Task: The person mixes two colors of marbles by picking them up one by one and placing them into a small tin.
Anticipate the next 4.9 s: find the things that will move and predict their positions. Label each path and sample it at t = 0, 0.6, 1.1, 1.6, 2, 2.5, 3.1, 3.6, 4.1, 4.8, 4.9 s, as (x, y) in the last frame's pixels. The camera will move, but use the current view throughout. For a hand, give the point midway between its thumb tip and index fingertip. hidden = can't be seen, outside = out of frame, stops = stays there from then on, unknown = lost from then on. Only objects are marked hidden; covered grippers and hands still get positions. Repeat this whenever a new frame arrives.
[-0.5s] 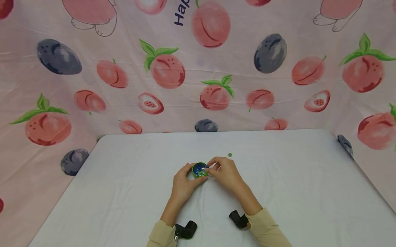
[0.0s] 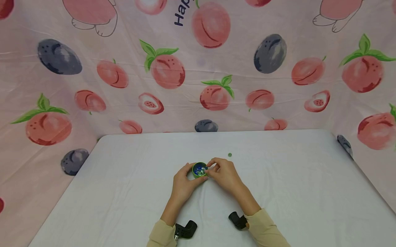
green glass marble: (230, 155) (230, 155) (230, 155) (230, 155) (230, 155) (229, 158) (222, 162) (213, 166) (208, 168) (206, 169) (205, 170)
right hand: (199, 169) (211, 164) (221, 160) (224, 156) (223, 155) (223, 157) (215, 162) (207, 167) (201, 169) stops

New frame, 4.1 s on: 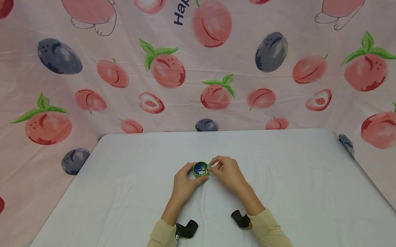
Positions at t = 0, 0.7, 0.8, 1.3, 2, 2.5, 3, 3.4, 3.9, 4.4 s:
right hand: (202, 167) (201, 167) (201, 167) (209, 159) (210, 155) (209, 158) (206, 159) (205, 159) (205, 160) (203, 162)

